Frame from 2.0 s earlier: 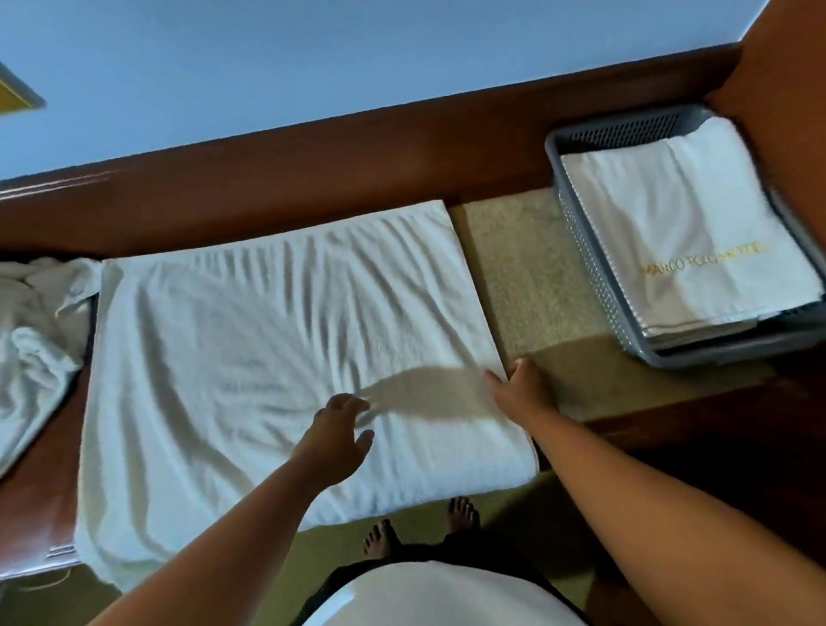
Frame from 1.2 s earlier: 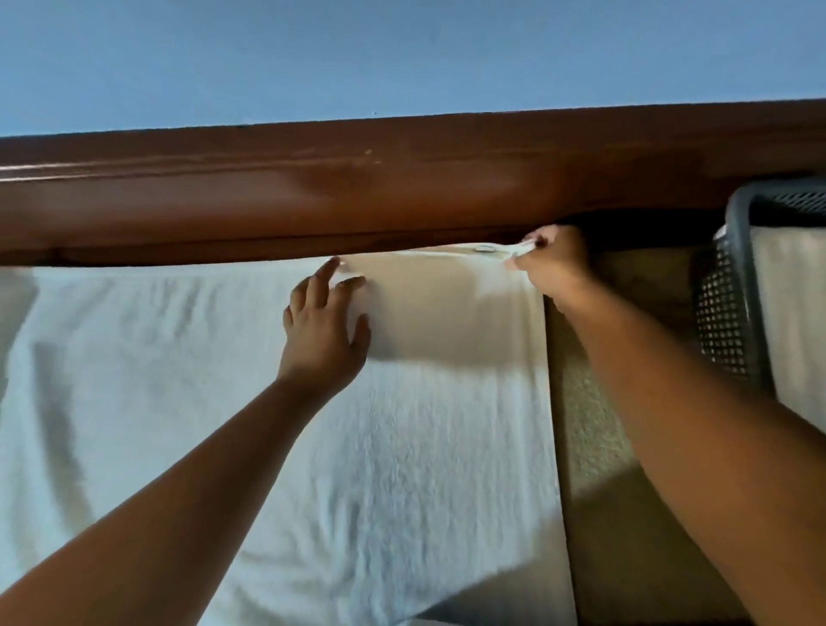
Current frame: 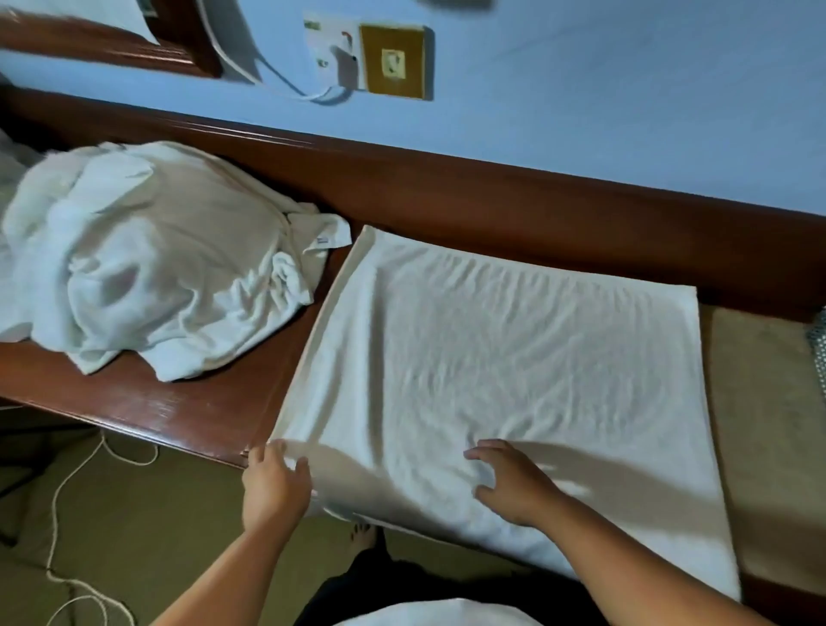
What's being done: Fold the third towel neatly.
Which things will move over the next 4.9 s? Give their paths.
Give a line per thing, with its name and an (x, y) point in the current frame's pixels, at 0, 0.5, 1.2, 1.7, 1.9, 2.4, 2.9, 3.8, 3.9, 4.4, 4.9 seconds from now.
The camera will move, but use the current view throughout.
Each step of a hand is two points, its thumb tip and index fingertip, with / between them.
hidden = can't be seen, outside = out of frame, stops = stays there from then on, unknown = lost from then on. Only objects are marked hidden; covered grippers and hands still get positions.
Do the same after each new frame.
white towel with gold hotel lettering: (510, 407) (485, 397) (462, 394) (445, 389) (451, 382) (529, 396) (559, 415) (567, 453) (565, 452) (567, 431) (561, 408)
left hand: (303, 464)/(285, 448) (262, 464)/(251, 458) (219, 498)/(232, 500) (263, 455)/(250, 459) (258, 467)/(255, 460) (444, 578)/(469, 525) (436, 542)/(393, 523) outside/(423, 612) (441, 625)/(426, 612) (437, 565)/(431, 512) (475, 447)/(456, 399)
right hand: (473, 488)/(464, 451) (373, 479)/(374, 436) (338, 465)/(333, 432) (303, 418)/(256, 398) (312, 389)/(304, 396) (534, 453)/(515, 436) (550, 580)/(557, 583) (566, 599)/(575, 594) (568, 610)/(578, 604) (539, 590)/(541, 551) (502, 446)/(524, 412)

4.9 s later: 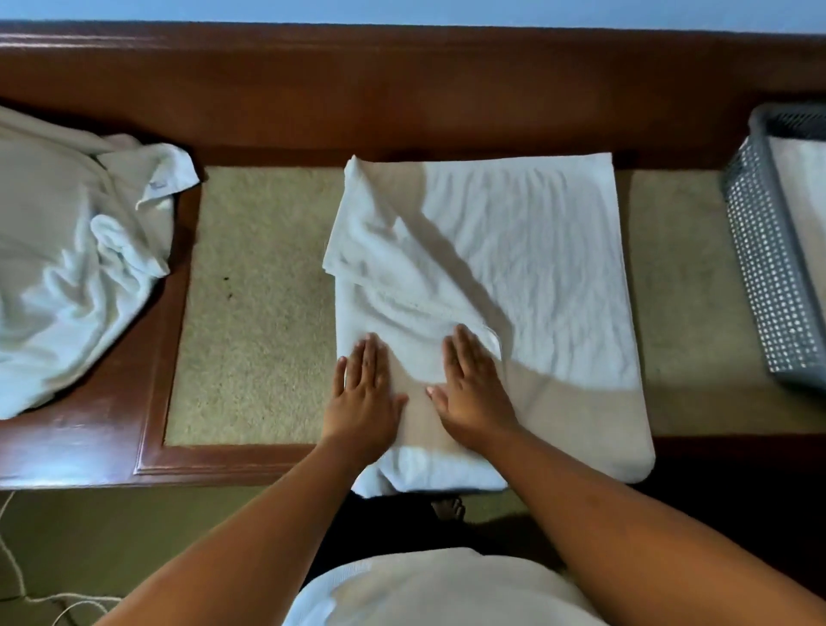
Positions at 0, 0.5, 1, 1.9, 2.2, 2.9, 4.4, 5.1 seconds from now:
white towel with gold hotel lettering: (488, 323) (479, 293) (480, 309) (498, 352) (501, 365) (440, 369) (446, 366) (434, 327)
left hand: (402, 391)/(373, 345) (406, 207)/(374, 167) (402, 294)/(384, 250) (402, 504)/(408, 445) (381, 519)/(403, 462) (361, 520)/(391, 469) (424, 511)/(416, 488) (442, 374)/(437, 332)
right hand: (430, 384)/(449, 339) (435, 200)/(463, 164) (448, 268)/(466, 229) (595, 446)/(626, 424) (622, 456)/(632, 439) (494, 522)/(485, 502) (526, 523)/(515, 498) (485, 410)/(494, 361)

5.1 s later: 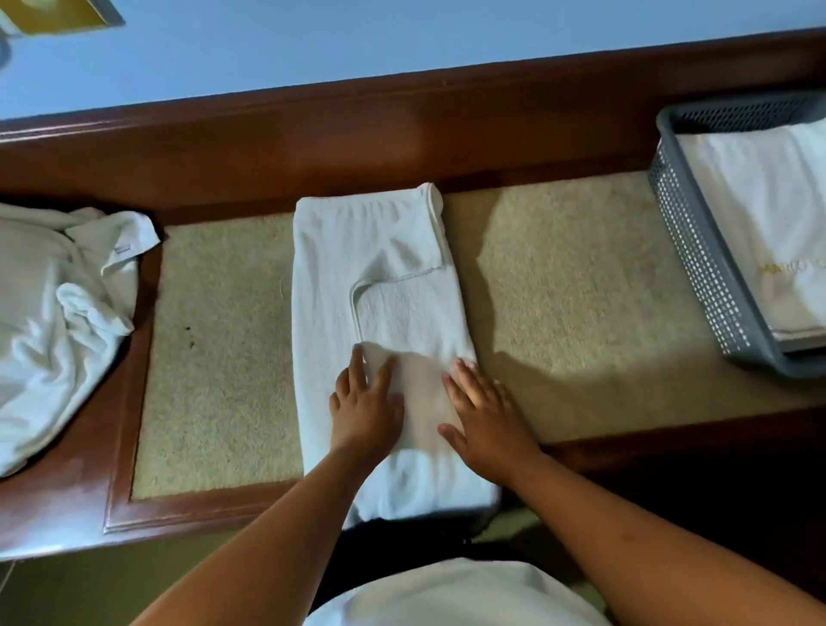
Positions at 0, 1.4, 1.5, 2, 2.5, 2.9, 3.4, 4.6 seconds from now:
white towel with gold hotel lettering: (385, 348) (381, 356) (383, 364) (390, 390) (379, 483) outside outside (342, 502)
left hand: (397, 394)/(389, 354) (351, 443)/(333, 394) (353, 493)/(325, 443) (386, 551)/(371, 544) outside outside outside (276, 512)/(302, 452)
right hand: (441, 425)/(448, 375) (432, 412)/(437, 356) (449, 456)/(453, 397) (461, 493)/(470, 491) (481, 617)/(485, 610) outside outside (405, 410)/(399, 396)

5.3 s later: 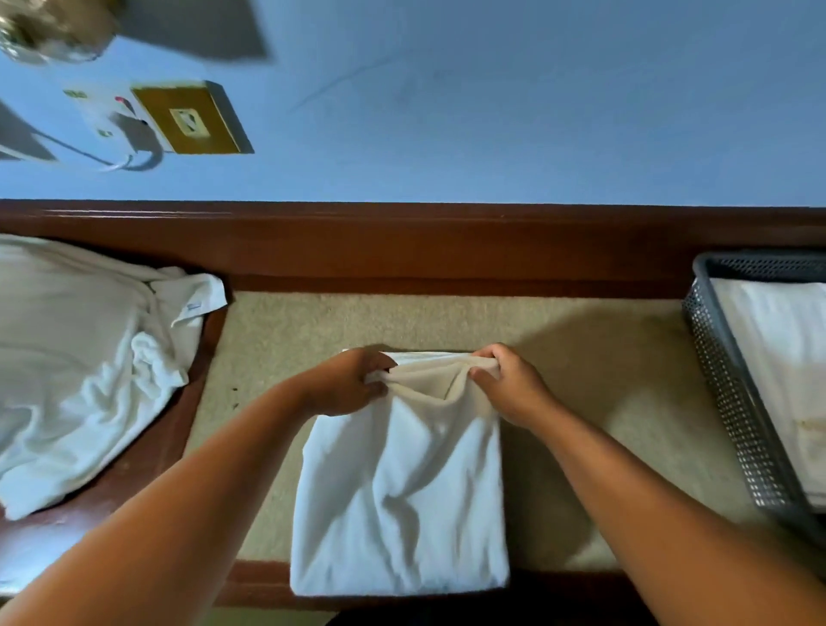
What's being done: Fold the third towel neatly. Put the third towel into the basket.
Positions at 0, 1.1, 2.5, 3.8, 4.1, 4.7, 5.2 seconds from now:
white towel with gold hotel lettering: (404, 471) (403, 439) (379, 410) (385, 421) (384, 412) (388, 423) (607, 457)
left hand: (380, 390)/(394, 383) (366, 365)/(353, 360) (299, 481)/(299, 463) (303, 486)/(296, 470) (345, 474)/(340, 428) (332, 402)/(326, 397) (517, 400)/(522, 382)
right hand: (471, 366)/(472, 360) (457, 362)/(476, 358) (470, 488)/(466, 479) (473, 501)/(490, 478) (423, 468)/(444, 423) (450, 403)/(464, 400) (712, 428)/(701, 429)

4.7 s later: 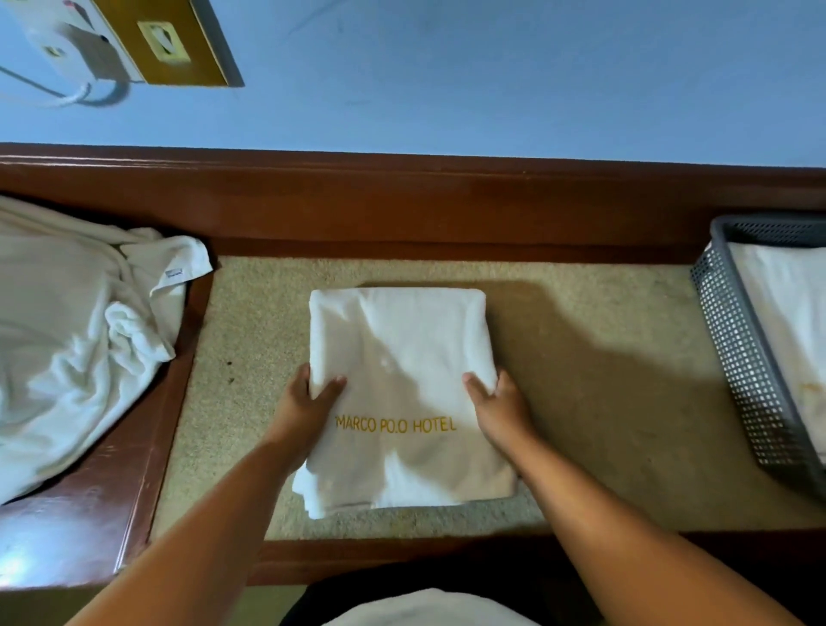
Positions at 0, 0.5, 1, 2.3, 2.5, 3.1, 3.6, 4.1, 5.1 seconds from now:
white towel with gold hotel lettering: (404, 398) (654, 429) outside outside outside outside outside outside hidden
left hand: (342, 378)/(334, 372) (562, 372)/(564, 352) outside outside/(806, 357) outside/(815, 378) outside unknown
right hand: (468, 375)/(480, 371) (756, 395)/(742, 395) outside outside outside outside unknown

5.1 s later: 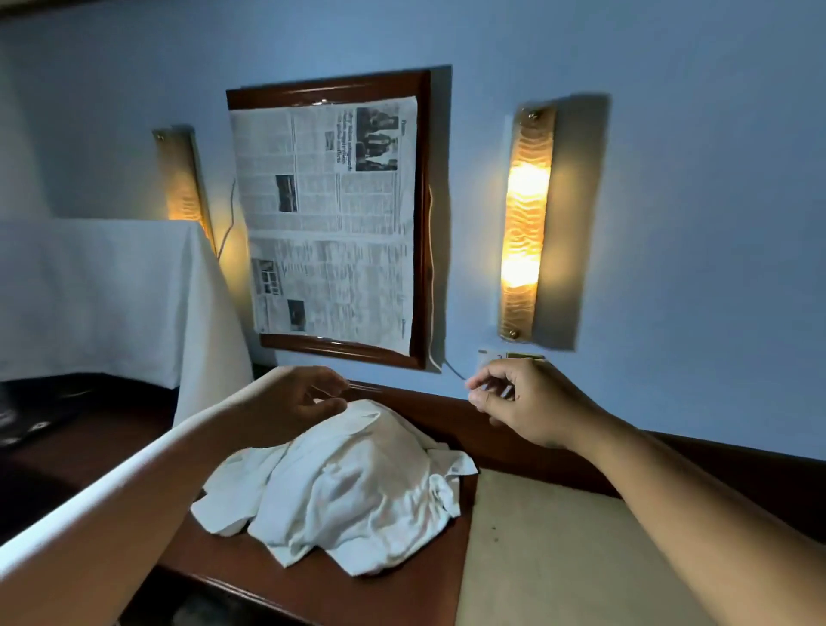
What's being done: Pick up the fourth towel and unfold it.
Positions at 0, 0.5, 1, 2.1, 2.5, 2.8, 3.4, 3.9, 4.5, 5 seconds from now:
white towel: (361, 488) (361, 488) (361, 488) (342, 495) (318, 454) (335, 455) (369, 368) (440, 356) (422, 332) (471, 460)
left hand: (344, 406)/(349, 389) (315, 459)/(318, 452) (293, 449)/(296, 446) (306, 426)/(313, 421) (314, 391)/(319, 378) (307, 399)/(312, 399) (369, 310)/(373, 300) (378, 258)/(372, 274) (455, 241)/(430, 235) (431, 399)/(433, 404)
right hand: (469, 395)/(468, 392) (379, 437)/(377, 436) (341, 438)/(341, 428) (362, 420)/(364, 433) (333, 367)/(325, 371) (327, 360)/(341, 361) (390, 272)/(384, 270) (476, 279)/(485, 266) (478, 234)/(476, 240) (547, 307)/(543, 322)

